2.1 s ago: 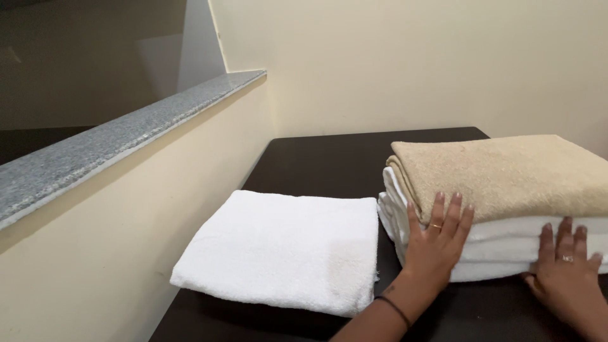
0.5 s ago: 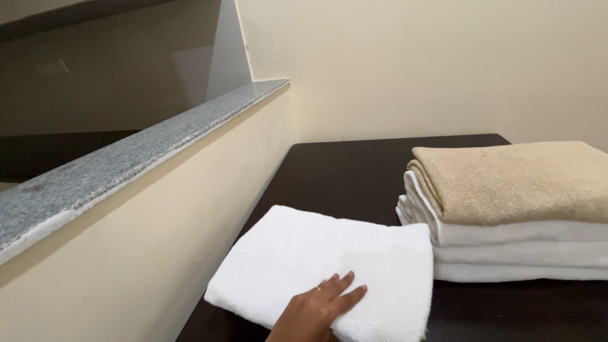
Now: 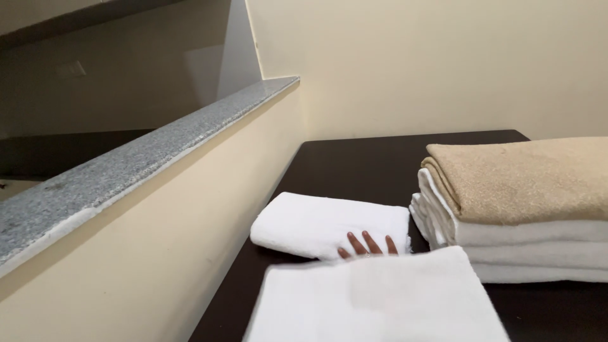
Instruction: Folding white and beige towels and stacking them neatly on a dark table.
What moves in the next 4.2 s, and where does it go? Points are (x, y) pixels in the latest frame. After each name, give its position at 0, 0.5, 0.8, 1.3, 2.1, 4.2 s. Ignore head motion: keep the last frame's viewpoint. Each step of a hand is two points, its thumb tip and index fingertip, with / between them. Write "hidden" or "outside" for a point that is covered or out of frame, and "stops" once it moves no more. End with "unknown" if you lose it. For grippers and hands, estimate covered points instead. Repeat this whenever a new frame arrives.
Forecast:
large white towel with yellow tag: (375, 304) (382, 326) stops
small folded white towel: (331, 226) (331, 226) (334, 235) (329, 230) (330, 237) (344, 228)
stack of folded beige and white towels: (527, 209) (527, 209) (550, 217) (559, 224) (554, 223) hidden
right hand: (341, 306)/(333, 277) (499, 320)/(485, 295) (543, 293)/(601, 255) (546, 297)/(593, 260) (538, 282)/(587, 247) unknown

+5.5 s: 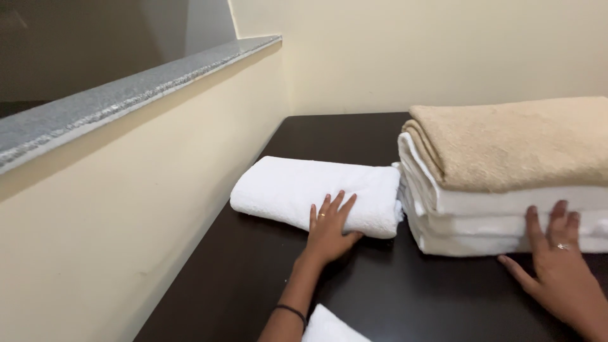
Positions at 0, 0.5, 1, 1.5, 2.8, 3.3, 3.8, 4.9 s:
large white towel with yellow tag: (329, 330) outside outside outside outside outside outside outside
small folded white towel: (316, 195) (310, 222) stops
stack of folded beige and white towels: (513, 179) outside stops
left hand: (360, 234)/(352, 195) outside outside outside outside outside outside (284, 328)/(269, 297)
right hand: (499, 259)/(533, 211) outside outside outside outside outside outside outside

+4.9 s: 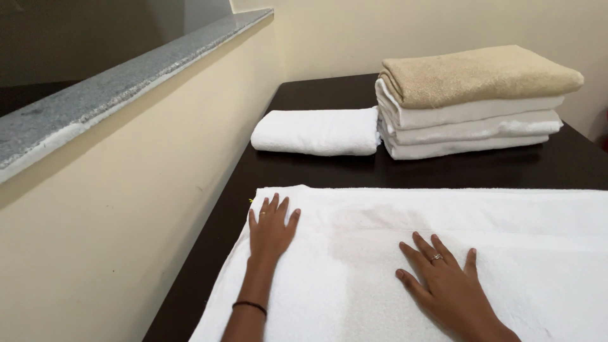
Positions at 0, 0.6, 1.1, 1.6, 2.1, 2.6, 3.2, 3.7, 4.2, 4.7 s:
left hand: (300, 214)/(287, 200) (322, 208)/(301, 193) (335, 224)/(322, 201) (288, 220)/(278, 206) stops
right hand: (397, 274)/(404, 247) (399, 273)/(407, 248) (408, 270)/(412, 244) (390, 251)/(402, 225) (291, 273)/(291, 245) (414, 241)/(412, 216) (472, 221)/(496, 205) (324, 302)/(323, 265) (490, 308)/(501, 268) outside/(368, 306)

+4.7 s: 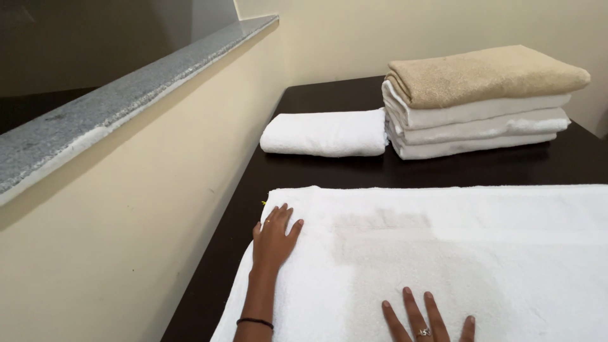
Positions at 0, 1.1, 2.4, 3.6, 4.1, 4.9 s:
large white towel with yellow tag: (432, 266) (442, 269) (449, 270) (491, 264) (506, 263) (506, 263)
left hand: (300, 222)/(290, 210) (337, 226)/(314, 206) (291, 262)/(278, 250) unknown
right hand: outside/(387, 306) outside/(387, 303) outside/(387, 308) (391, 254)/(401, 231) (459, 229)/(452, 219) (458, 233)/(456, 226)

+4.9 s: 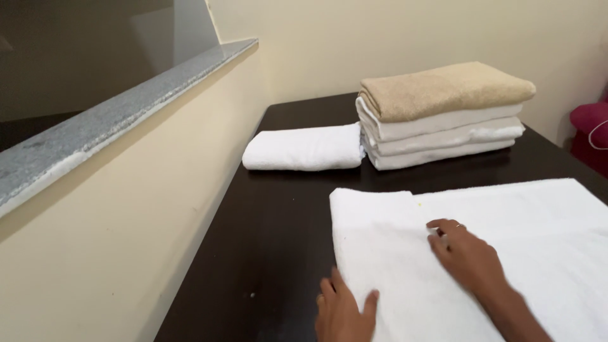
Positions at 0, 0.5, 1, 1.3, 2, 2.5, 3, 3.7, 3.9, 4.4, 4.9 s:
large white towel with yellow tag: (475, 266) (425, 265) (408, 276) (409, 280) (410, 282) (410, 282) (409, 281) (409, 281) (409, 281) (406, 275) (397, 250)
left hand: (376, 295)/(335, 269) (293, 292)/(272, 269) (366, 311)/(332, 276) (399, 310)/(361, 270) (395, 311)/(363, 281) (394, 311)/(363, 281) (394, 311)/(362, 281) (393, 310)/(362, 281) (394, 310)/(363, 280) (394, 269)/(367, 261) (399, 231)/(379, 227)
right hand: (431, 240)/(430, 233) (410, 270)/(414, 247) (538, 265)/(542, 258) (571, 254)/(570, 272) (542, 264)/(564, 262) (566, 262)/(572, 270) (546, 258)/(546, 245) (497, 263)/(514, 238) (485, 244)/(507, 226) (476, 240)/(496, 221) (444, 267)/(452, 242)

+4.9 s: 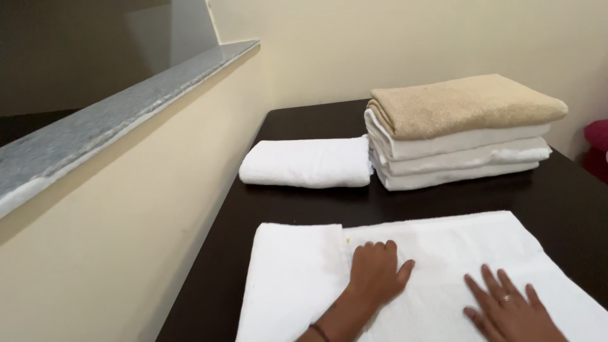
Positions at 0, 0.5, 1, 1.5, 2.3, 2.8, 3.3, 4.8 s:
large white towel with yellow tag: (409, 288) (398, 280) (401, 287) (402, 287) (400, 280) (406, 282) (404, 278) (407, 292)
left hand: (412, 268)/(387, 260) (419, 285)/(416, 255) (419, 285)/(416, 258) (419, 286)/(416, 260) (408, 279)/(417, 258) (418, 277)/(422, 254) (422, 281)/(419, 253) (432, 307)/(417, 256)
right hand: (463, 311)/(470, 279) (434, 295)/(425, 263) (501, 250)/(507, 240) (525, 242)/(518, 233) (411, 312)/(412, 271) (554, 326)/(569, 295) outside/(501, 309) unknown

